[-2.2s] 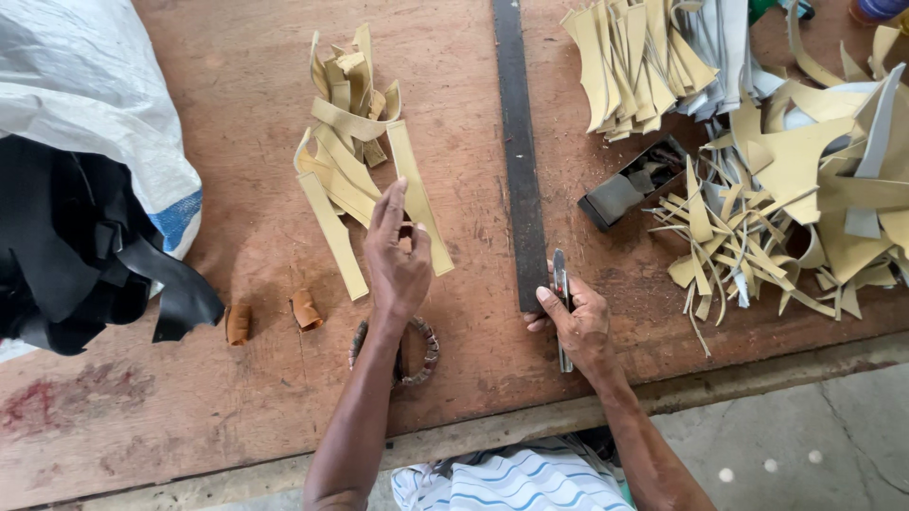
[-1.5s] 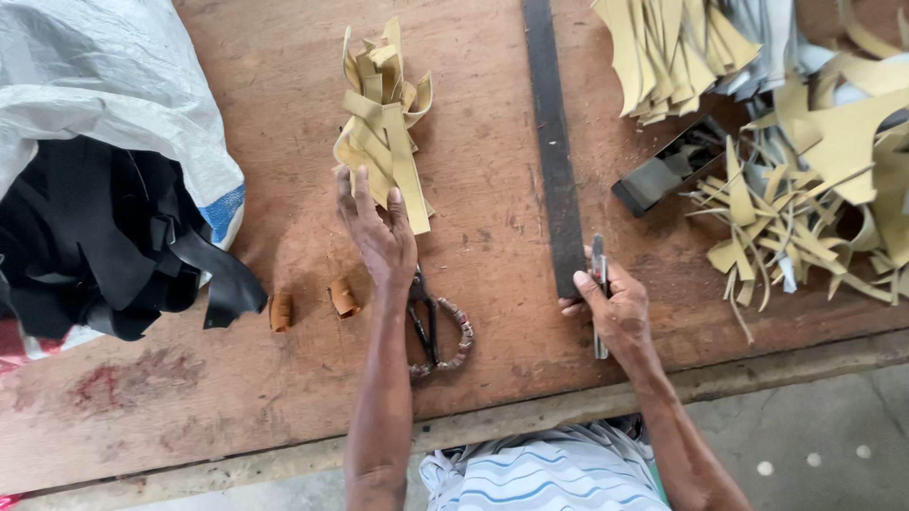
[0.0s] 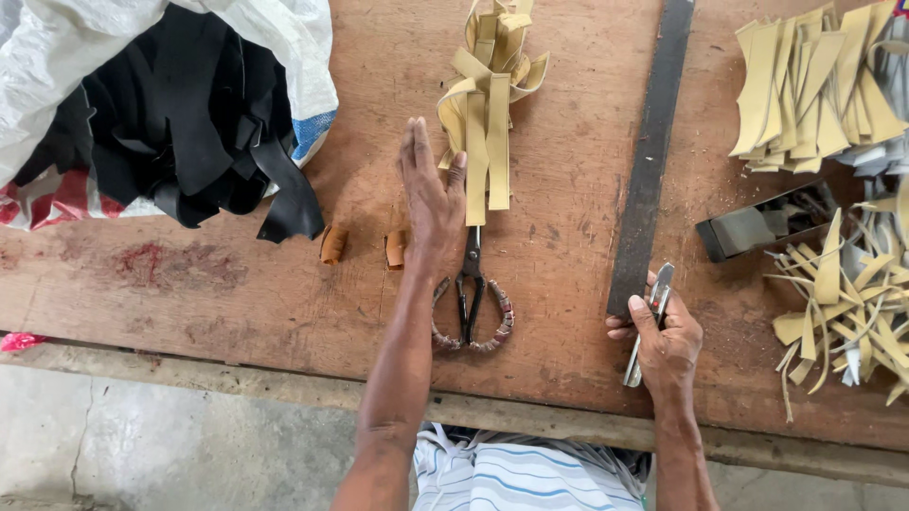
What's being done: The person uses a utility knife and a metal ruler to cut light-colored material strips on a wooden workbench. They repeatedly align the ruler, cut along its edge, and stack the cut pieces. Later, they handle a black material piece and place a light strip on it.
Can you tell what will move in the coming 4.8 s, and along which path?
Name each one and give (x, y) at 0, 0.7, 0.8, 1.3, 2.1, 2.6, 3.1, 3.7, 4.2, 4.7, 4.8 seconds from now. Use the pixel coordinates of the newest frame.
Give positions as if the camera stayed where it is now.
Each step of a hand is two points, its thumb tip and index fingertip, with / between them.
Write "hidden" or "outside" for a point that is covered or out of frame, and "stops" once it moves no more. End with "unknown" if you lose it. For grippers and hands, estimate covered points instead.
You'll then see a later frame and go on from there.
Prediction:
silver utility knife: (649, 322) (636, 323) (629, 320) (626, 322) (644, 320) stops
left hand: (464, 153)/(417, 120) (485, 171)/(450, 127) (496, 193)/(457, 130) (481, 207)/(462, 152) (350, 142)/(273, 132) (489, 117)/(491, 83) (492, 40)/(499, 54) (508, 198)/(445, 133) (506, 168)/(465, 114) (510, 193)/(470, 143) (502, 190)/(468, 144)
right hand: (635, 296)/(638, 273) (618, 297)/(625, 272) (611, 297)/(620, 274) (601, 299)/(608, 274) (630, 293)/(636, 267) (633, 297)/(638, 270) (628, 298)/(634, 273) (627, 297)/(631, 271) (626, 297)/(632, 272) stops

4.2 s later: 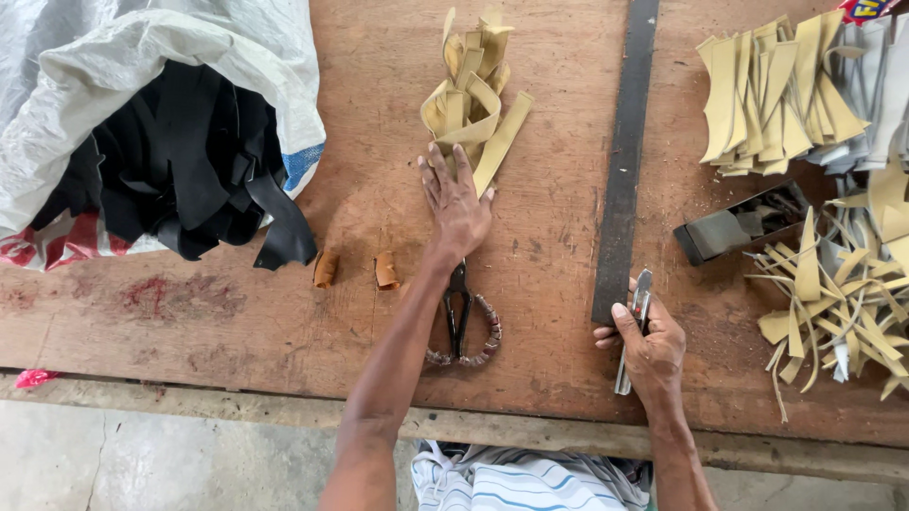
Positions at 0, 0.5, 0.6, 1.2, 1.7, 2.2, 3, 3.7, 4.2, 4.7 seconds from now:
silver utility knife: (635, 329) (637, 331) (636, 331) (627, 331) (641, 299) (638, 321) stops
wide curved black leather piece: hidden hidden hidden hidden hidden hidden (220, 161) (279, 191) (586, 172) (585, 178)
left hand: (493, 189)/(451, 140) (498, 211)/(455, 167) (490, 209)/(454, 168) (491, 224)/(474, 175) (491, 219)/(468, 169) (492, 216)/(474, 175) (247, 163)/(190, 163) (296, 231)/(238, 181) (574, 217)/(580, 148) (568, 220)/(581, 165)
right hand: (618, 307)/(622, 282) (622, 308)/(628, 283) (622, 309)/(629, 283) (607, 307)/(618, 281) (626, 309)/(642, 272) (597, 310)/(621, 266) (450, 297)/(440, 263) (510, 290)/(505, 258) (632, 202)/(626, 170) (604, 225)/(614, 188)

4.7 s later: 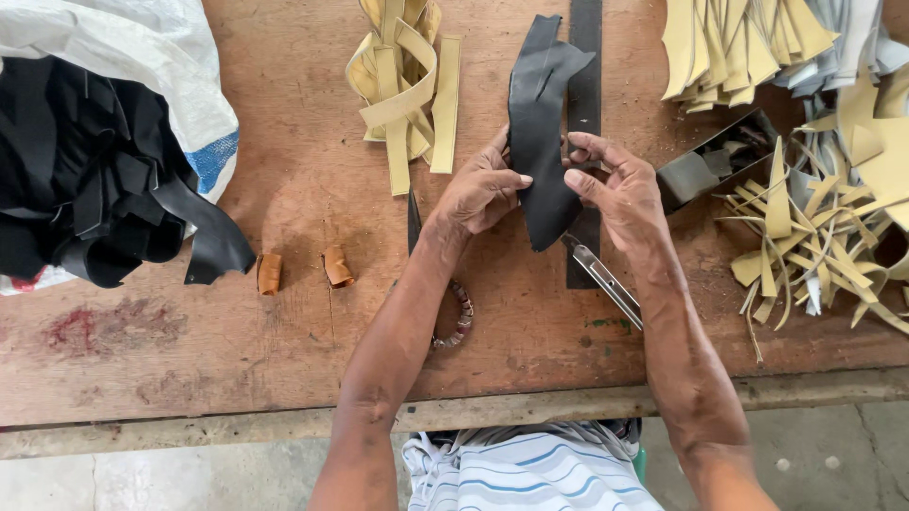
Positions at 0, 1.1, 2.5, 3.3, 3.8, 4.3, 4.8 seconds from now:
wide curved black leather piece: (543, 131) (538, 126) (536, 146) (539, 104) (269, 244) stops
long black leather strip: (203, 219) (203, 219) (203, 219) (203, 219) (203, 219) (220, 212) (254, 221)
left hand: (529, 181)/(536, 116) (494, 112)/(539, 114) (517, 128)/(527, 105) (501, 153)/(493, 113) (261, 208)/(217, 203) (237, 190)/(209, 192) (341, 281)/(286, 218)
right hand: (568, 181)/(574, 138) (562, 196)/(560, 161) (556, 220)/(547, 183) (561, 235)/(547, 202) (484, 279)/(464, 263) (465, 285)/(450, 266) (453, 266)/(432, 250)

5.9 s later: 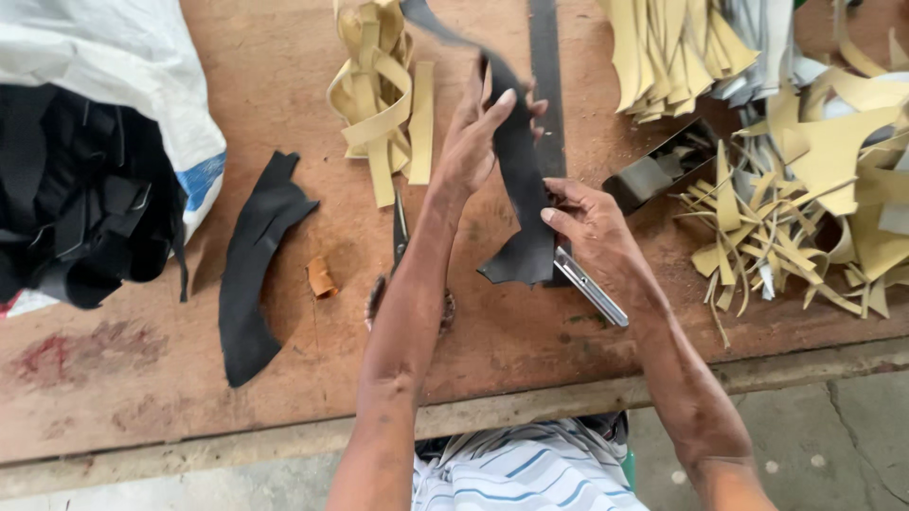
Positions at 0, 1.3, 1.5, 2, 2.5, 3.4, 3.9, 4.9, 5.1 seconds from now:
long black leather strip: (514, 135) (522, 146) (507, 161) (507, 168) (509, 166) (515, 174) (512, 180) (514, 192) (516, 197)
left hand: (510, 90)/(492, 47) (508, 154)/(514, 105) (497, 125)/(504, 108) (491, 128)/(504, 106) (500, 135)/(511, 108) (509, 139)/(514, 105) (497, 130)/(496, 92) (485, 123)/(498, 96) (492, 121)/(502, 94)
right hand: (545, 216)/(538, 186) (555, 219)/(544, 191) (544, 254)/(527, 221) (543, 263)/(524, 230) (536, 243)/(518, 220) (530, 233)/(527, 232) (529, 256)/(533, 256) stops

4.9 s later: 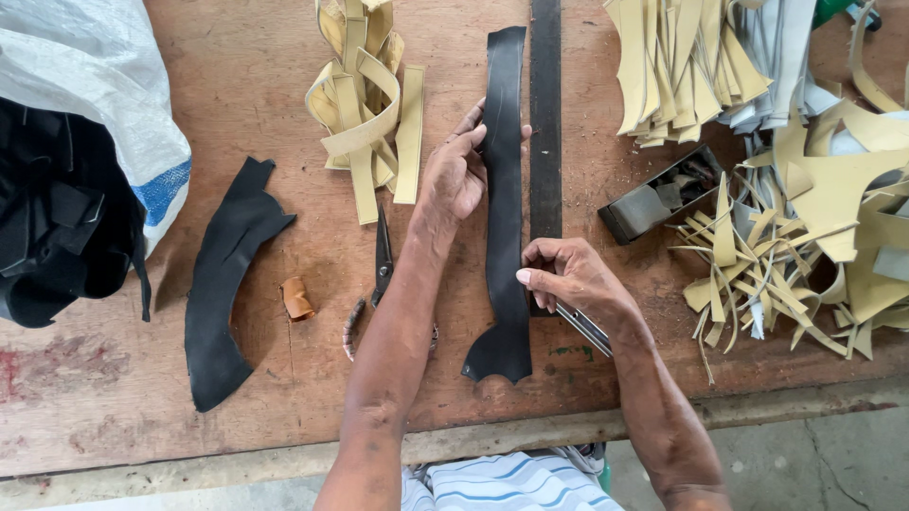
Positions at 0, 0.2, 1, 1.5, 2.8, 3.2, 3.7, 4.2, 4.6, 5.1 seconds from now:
long black leather strip: (504, 206) (506, 211) (508, 199) (508, 199) (270, 213) (163, 249) (153, 284) stops
short black leather piece: hidden hidden hidden hidden hidden hidden hidden (206, 179) (412, 225) (525, 189)
left hand: (477, 129)/(493, 99) (485, 128)/(497, 98) (487, 133)/(495, 92) (483, 133)/(494, 94) (226, 260)/(189, 177) (211, 253)/(160, 223) (87, 136)/(84, 144) (237, 250)/(251, 235) (404, 214)/(419, 205) (522, 151)/(536, 137)
right hand: (518, 274)/(521, 274) (522, 276)/(525, 278) (522, 277)/(528, 280) (522, 279)/(526, 279) (479, 264)/(465, 258) (356, 304)/(327, 284) (389, 318)/(379, 308) (389, 296)/(377, 280) (441, 270)/(440, 258) (534, 243)/(531, 232)

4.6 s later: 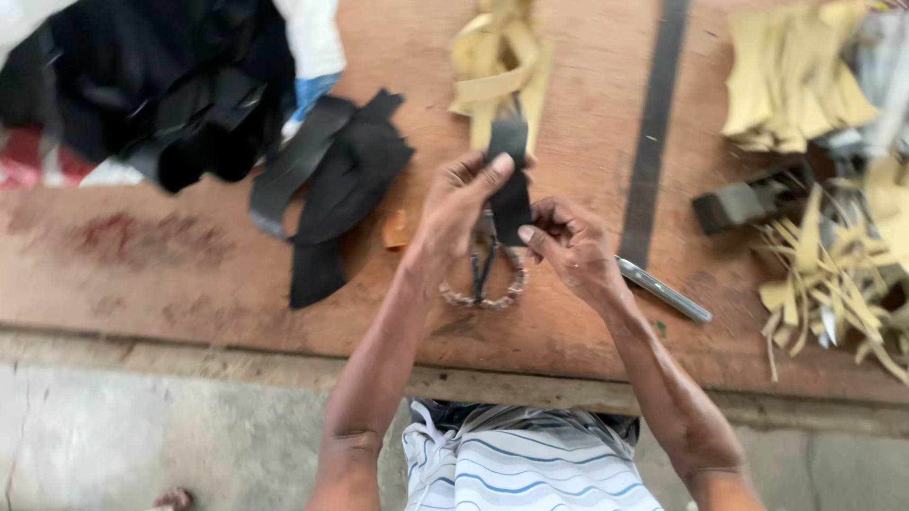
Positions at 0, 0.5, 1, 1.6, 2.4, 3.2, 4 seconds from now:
short black leather piece: (508, 180) (613, 173) (624, 164) (616, 153) (615, 155) (602, 162) (606, 152)
straight tan template strip: hidden hidden hidden hidden (653, 156) (632, 167) (634, 162)
left hand: (509, 166)/(520, 162) (618, 137)/(631, 128) (613, 158)/(618, 109) (607, 170)/(618, 119) (613, 155)/(618, 130) (617, 169)/(613, 137) (618, 160)/(620, 124)
right hand: (525, 229)/(525, 219) (614, 223)/(613, 213) (711, 94)/(748, 74) (732, 81)/(768, 56) (651, 174)/(661, 163) (628, 187)/(635, 179) (674, 130)/(681, 80)

